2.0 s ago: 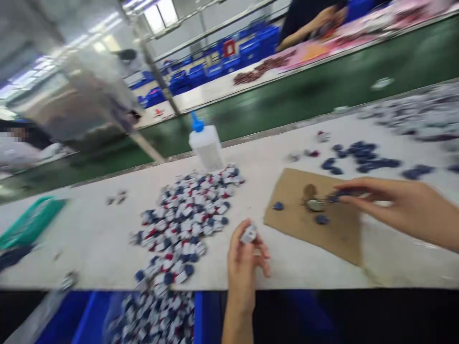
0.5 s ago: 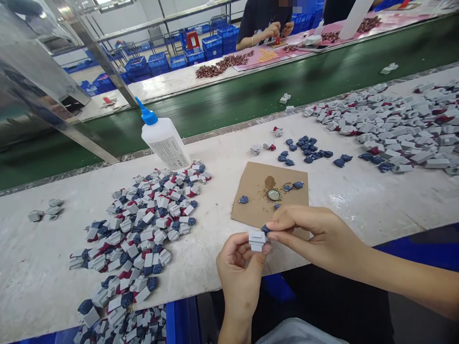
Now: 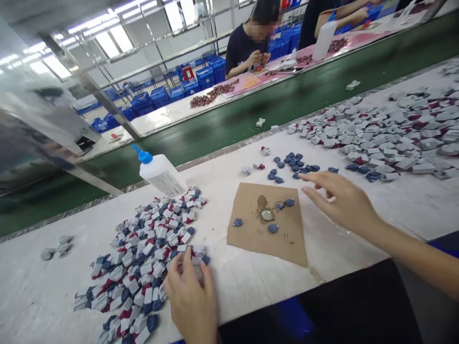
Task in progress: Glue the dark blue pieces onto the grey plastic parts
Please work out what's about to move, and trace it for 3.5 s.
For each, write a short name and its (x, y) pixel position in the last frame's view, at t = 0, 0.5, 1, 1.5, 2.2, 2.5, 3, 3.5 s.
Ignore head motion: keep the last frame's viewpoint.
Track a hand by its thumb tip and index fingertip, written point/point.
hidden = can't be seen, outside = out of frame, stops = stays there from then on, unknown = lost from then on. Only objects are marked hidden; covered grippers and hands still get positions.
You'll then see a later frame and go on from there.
grey plastic part: (260, 122) (260, 122) (248, 119) (244, 250) (241, 254) (240, 256) (238, 256) (242, 247)
dark blue piece: hidden hidden hidden hidden hidden (316, 206) (290, 211) (263, 216)
left hand: (204, 264)/(190, 247) (254, 127)/(248, 116) (254, 123)/(248, 124) (245, 247)/(241, 237) (245, 262)/(238, 256) (243, 264)/(237, 258) (242, 262)/(237, 257) (246, 253)/(239, 249)
right hand: (305, 193)/(295, 179) (316, 168)/(313, 167) (325, 164)/(315, 163) (329, 174)/(315, 164) (326, 214)/(312, 209) (316, 210)/(307, 205) (275, 212)/(265, 209) (270, 215)/(264, 214)

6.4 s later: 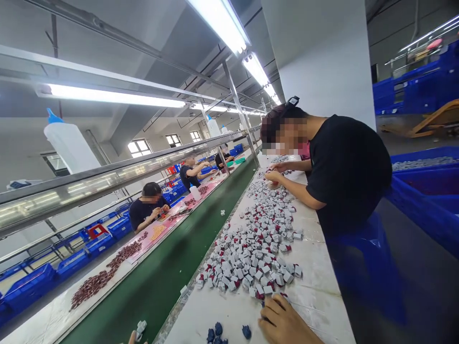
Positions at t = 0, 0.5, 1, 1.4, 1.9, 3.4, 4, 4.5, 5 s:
grey plastic part: (141, 329) outside hidden hidden hidden hidden hidden hidden hidden
right hand: (262, 326)/(263, 329) (265, 338)/outside outside outside outside unknown

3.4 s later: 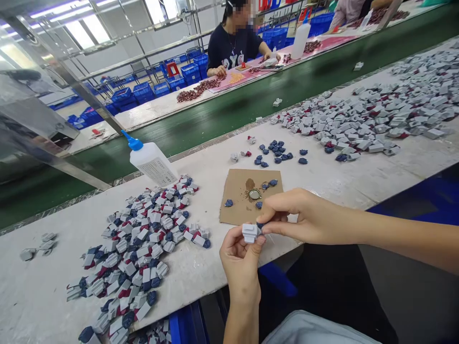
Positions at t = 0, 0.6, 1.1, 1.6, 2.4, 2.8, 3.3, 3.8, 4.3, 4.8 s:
grey plastic part: hidden hidden hidden hidden (210, 196) (225, 213) (233, 213) (236, 219) (238, 222) (249, 213)
dark blue piece: (259, 228) (219, 200) hidden hidden hidden hidden hidden hidden hidden hidden
dark blue piece: hidden hidden hidden (308, 148) hidden hidden (248, 205) (247, 216) (248, 221) hidden
left hand: (263, 234)/(250, 228) (218, 208)/(217, 198) (196, 217)/(190, 209) (210, 197)/(208, 177) (211, 189)/(214, 203) (231, 218)/(229, 213) (240, 216)/(240, 213) (241, 226)/(244, 220) (246, 227)/(249, 223) (252, 220)/(251, 207)
right hand: (266, 229)/(269, 231) (297, 183)/(287, 176) (331, 158)/(324, 155) (303, 156)/(295, 159) (256, 195)/(243, 198) (251, 197)/(245, 203) (250, 203)/(245, 201) (251, 219)/(248, 219) (248, 221)/(250, 221) (239, 179)/(224, 218)

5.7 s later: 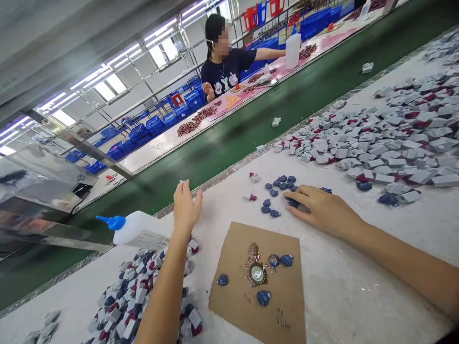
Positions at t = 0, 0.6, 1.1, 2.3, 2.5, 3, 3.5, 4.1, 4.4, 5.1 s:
grey plastic part: (183, 182) hidden hidden outside outside outside outside outside hidden hidden
dark blue piece: (293, 202) (290, 203) (297, 205) hidden hidden outside outside outside hidden hidden
pile of grey, blue and red parts: (133, 296) (133, 296) (133, 296) (133, 296) (133, 296) (133, 296) (133, 296) (133, 296) (133, 296) outside
left hand: (196, 194)/(187, 184) (176, 185)/(170, 183) (196, 192)/(195, 187) outside outside outside outside outside outside/(168, 332) outside
right hand: (290, 206)/(283, 196) (291, 207)/(281, 198) (296, 210)/(289, 205) (257, 280)/(249, 279) (256, 287)/(250, 287) outside outside (234, 315)/(211, 309) (272, 279)/(256, 264) outside

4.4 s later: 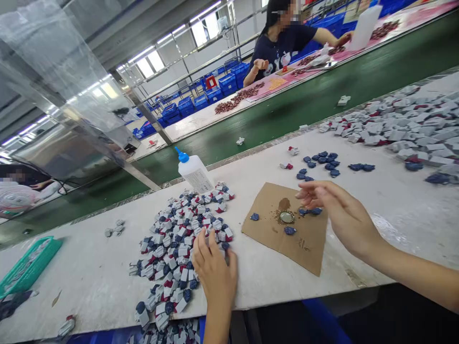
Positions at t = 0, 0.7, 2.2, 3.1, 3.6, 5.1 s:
grey plastic part: (240, 140) (240, 140) (240, 140) (240, 140) (175, 161) (284, 251)
pile of grey, blue and red parts: (178, 244) (160, 244) (161, 245) (139, 273) (141, 262) (141, 262)
left hand: (223, 249)/(213, 231) (178, 280)/(179, 260) (180, 189)/(183, 183) (136, 248)/(131, 232) unknown
right hand: (317, 187)/(299, 188) (166, 282)/(165, 257) (168, 214)/(177, 201) (195, 143)/(200, 147) (183, 161)/(182, 160) (367, 164)/(361, 165)

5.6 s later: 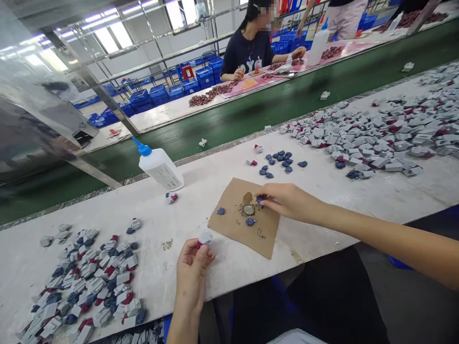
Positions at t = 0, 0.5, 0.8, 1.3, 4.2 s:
grey plastic part: (206, 238) (206, 245) (210, 252) (213, 257) hidden
dark blue piece: (260, 200) (244, 211) (229, 244) (228, 254) hidden
left hand: (206, 244)/(200, 243) (215, 245)/(215, 241) (220, 251)/(220, 244) (224, 254)/(221, 253) unknown
right hand: (263, 202)/(254, 200) (249, 213)/(243, 216) (238, 256)/(237, 252) (234, 261)/(237, 263) (404, 203)/(388, 197)

